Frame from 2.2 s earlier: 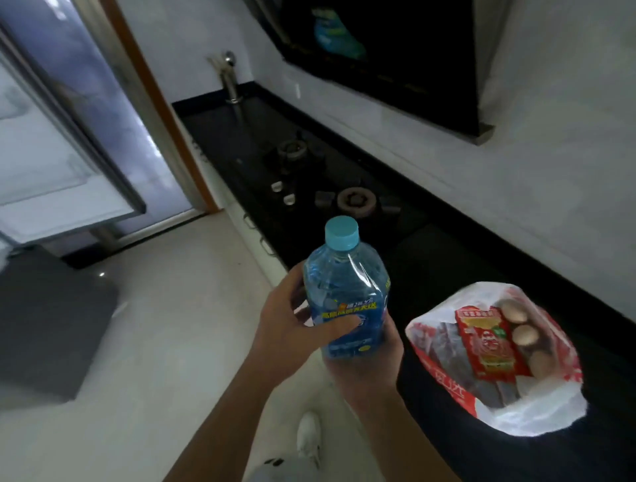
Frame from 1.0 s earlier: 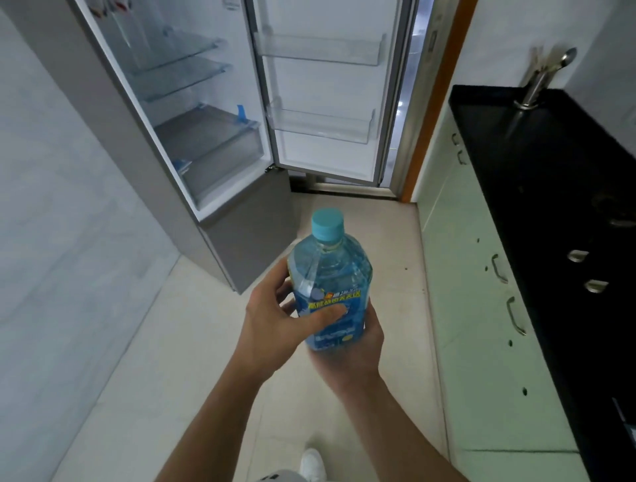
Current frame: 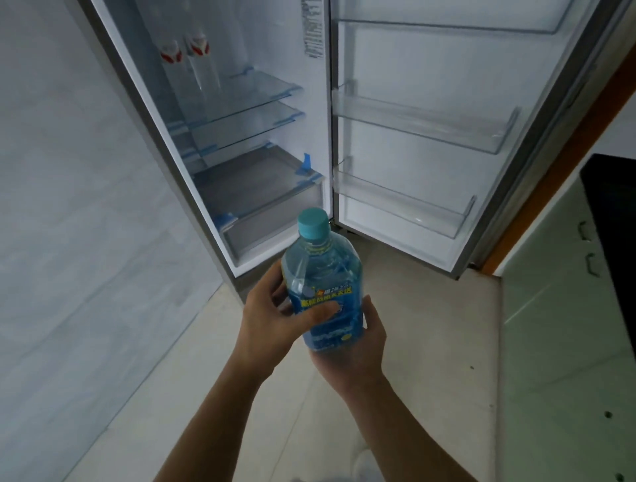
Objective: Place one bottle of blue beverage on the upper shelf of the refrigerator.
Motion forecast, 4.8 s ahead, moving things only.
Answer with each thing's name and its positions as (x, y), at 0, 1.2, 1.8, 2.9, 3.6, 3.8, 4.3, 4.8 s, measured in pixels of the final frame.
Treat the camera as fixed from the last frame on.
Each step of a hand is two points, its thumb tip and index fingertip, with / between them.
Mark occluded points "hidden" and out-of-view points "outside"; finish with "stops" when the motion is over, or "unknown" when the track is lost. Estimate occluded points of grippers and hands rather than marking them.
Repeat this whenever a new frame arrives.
blue beverage bottle: (323, 283) (269, 118) (273, 90) (238, 50) (237, 53) (239, 50) stops
left hand: (336, 305)/(310, 264) (274, 129)/(263, 121) (279, 102)/(264, 92) (245, 62)/(229, 55) (254, 86)/(228, 75) (254, 81)/(233, 74) (252, 76)/(236, 70) (251, 99)/(241, 84)
right hand: (353, 297)/(315, 288) (299, 152)/(269, 145) (297, 124)/(274, 120) (261, 92)/(263, 96) (262, 98)/(267, 102) stops

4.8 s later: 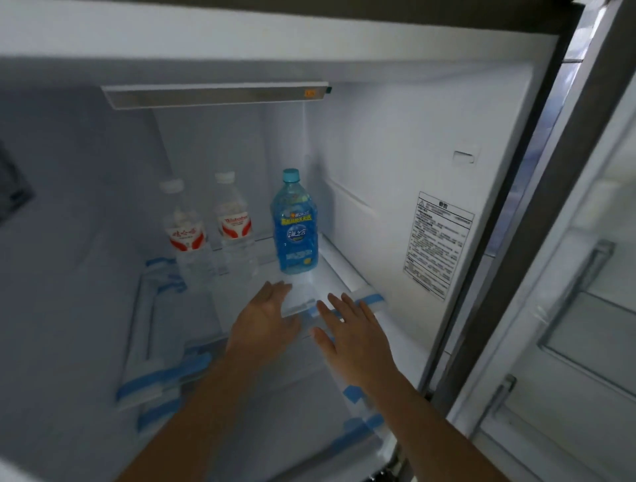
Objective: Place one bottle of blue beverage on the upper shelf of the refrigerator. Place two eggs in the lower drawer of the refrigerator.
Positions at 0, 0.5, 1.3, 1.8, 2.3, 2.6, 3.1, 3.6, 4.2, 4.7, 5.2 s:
left hand: (297, 316)/(287, 284) (301, 448)/(288, 394) outside outside unknown
right hand: (316, 326)/(323, 309) (322, 420)/(326, 371) outside outside unknown

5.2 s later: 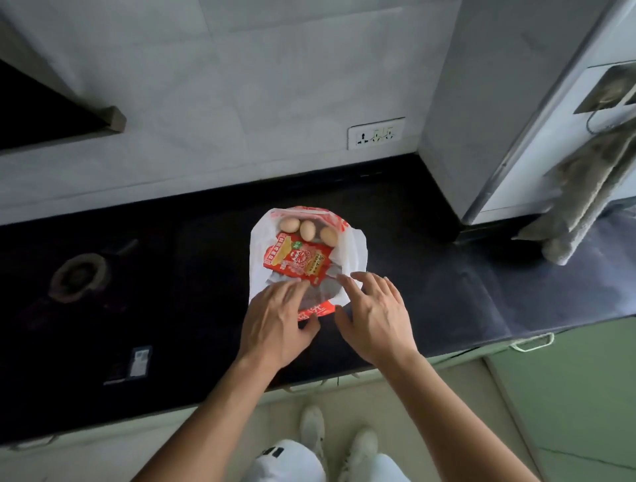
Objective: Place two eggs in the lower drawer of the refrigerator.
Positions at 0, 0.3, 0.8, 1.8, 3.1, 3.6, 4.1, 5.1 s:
brown egg: (307, 231) (307, 231) (307, 231) (307, 230) (303, 283) (247, 304) (194, 477) outside
brown egg: (329, 236) (329, 236) (329, 236) (327, 232) (363, 279) (307, 273) (241, 393) outside
left hand: (315, 316)/(303, 285) (313, 288)/(299, 262) (309, 242)/(300, 226) (313, 238)/(304, 215) (330, 284)/(317, 282) (277, 295)/(267, 299) (224, 442)/(212, 460) outside
right hand: (342, 306)/(344, 283) (331, 293)/(335, 268) (322, 251)/(323, 231) (319, 234)/(332, 222) (340, 282)/(352, 285) (281, 279)/(291, 277) (217, 419)/(233, 406) outside

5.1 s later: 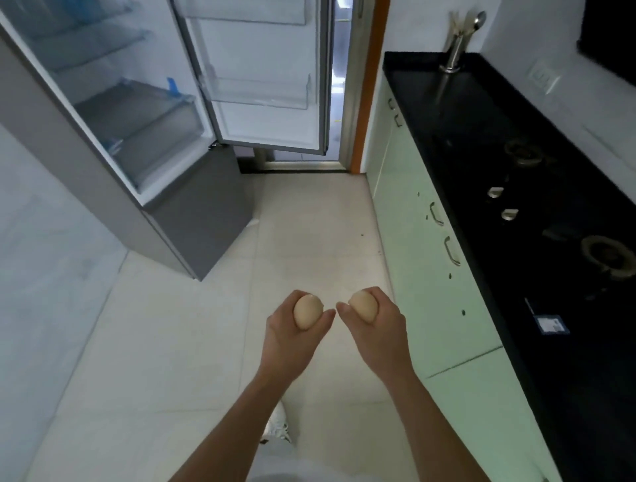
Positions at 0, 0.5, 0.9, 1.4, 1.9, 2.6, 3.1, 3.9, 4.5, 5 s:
brown egg: (308, 311) (208, 227) (180, 198) (189, 128) (168, 122) (126, 102) (124, 101) (126, 124) stops
brown egg: (364, 306) (256, 222) (225, 189) (231, 116) (201, 110) (152, 87) (150, 92) (143, 109) stops
left hand: (331, 312)/(316, 314) (228, 223)/(215, 227) (198, 193)/(187, 197) (204, 125)/(196, 128) (181, 118)/(172, 121) (137, 96)/(129, 102) (129, 92)/(127, 106) (133, 121)/(122, 128) (137, 122)/(122, 129) (140, 124)/(123, 130)
right hand: (338, 305)/(356, 311) (239, 227)/(253, 229) (210, 195)/(221, 195) (217, 120)/(227, 120) (189, 116)/(198, 116) (141, 93)/(148, 92) (144, 101)/(147, 98) (136, 113)/(144, 108) (137, 115)/(145, 110) (142, 119)/(150, 113)

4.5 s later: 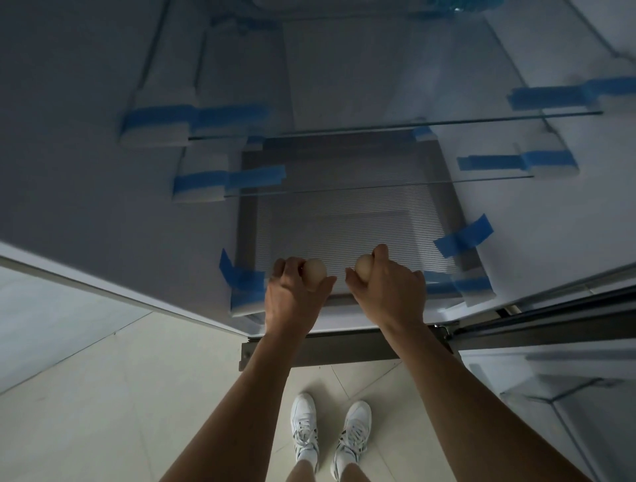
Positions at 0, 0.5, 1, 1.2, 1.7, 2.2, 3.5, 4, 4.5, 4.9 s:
brown egg: (313, 273) (317, 273) (320, 274) (328, 278) stops
clear plastic fridge drawer: (346, 253) (346, 253) (346, 253) (346, 253) (346, 253) (346, 253) (363, 360) (359, 369) stops
left hand: (332, 280)/(303, 267) (333, 285)/(304, 266) (335, 287)/(304, 262) (334, 298)/(297, 264) (306, 356)/(290, 309) (298, 354)/(287, 309) (299, 351)/(289, 305) (300, 348)/(289, 304) (315, 320)/(291, 284) (356, 295)/(317, 254)
right hand: (345, 267)/(374, 255) (347, 277)/(375, 268) (346, 280)/(377, 263) (356, 291)/(391, 268) (390, 340)/(384, 343) (387, 312)/(360, 309) (407, 422)/(370, 407) (422, 443)/(383, 436) (412, 375)/(412, 384) (356, 265)/(381, 247)

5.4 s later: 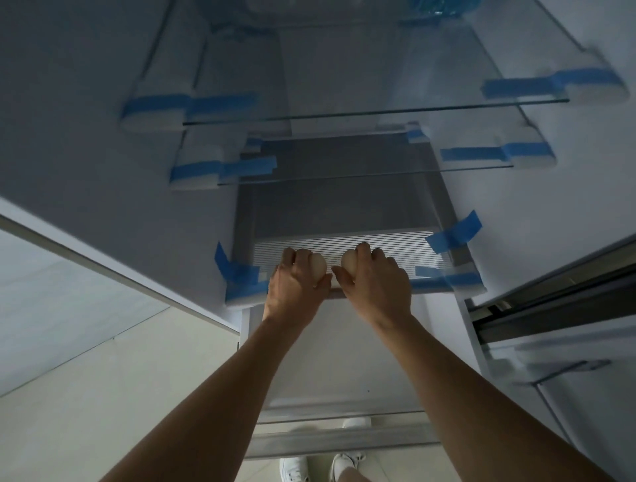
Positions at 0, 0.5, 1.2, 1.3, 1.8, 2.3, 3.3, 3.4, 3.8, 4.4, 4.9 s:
brown egg: (316, 266) (313, 345) (321, 357) (318, 352) (318, 352) (319, 351) (340, 397) (340, 397) (340, 397) hidden hidden
brown egg: (351, 262) (366, 331) (355, 355) (356, 353) (360, 347) (360, 347) (374, 348) (374, 348) (374, 348) (374, 348) hidden
left hand: (325, 275)/(308, 258) (334, 362)/(318, 335) (336, 371)/(320, 344) (332, 364)/(315, 342) (330, 367)/(316, 342) (333, 365)/(315, 343) (309, 375)/(295, 299) (304, 376)/(287, 293) (353, 441)/(344, 330) outside unknown
right hand: (335, 268)/(362, 256) (349, 338)/(358, 320) (340, 366)/(357, 346) (343, 362)/(358, 344) (345, 351)/(362, 334) (343, 354)/(364, 334) (333, 354)/(360, 301) (330, 357)/(357, 295) (382, 437)/(423, 368) outside unknown

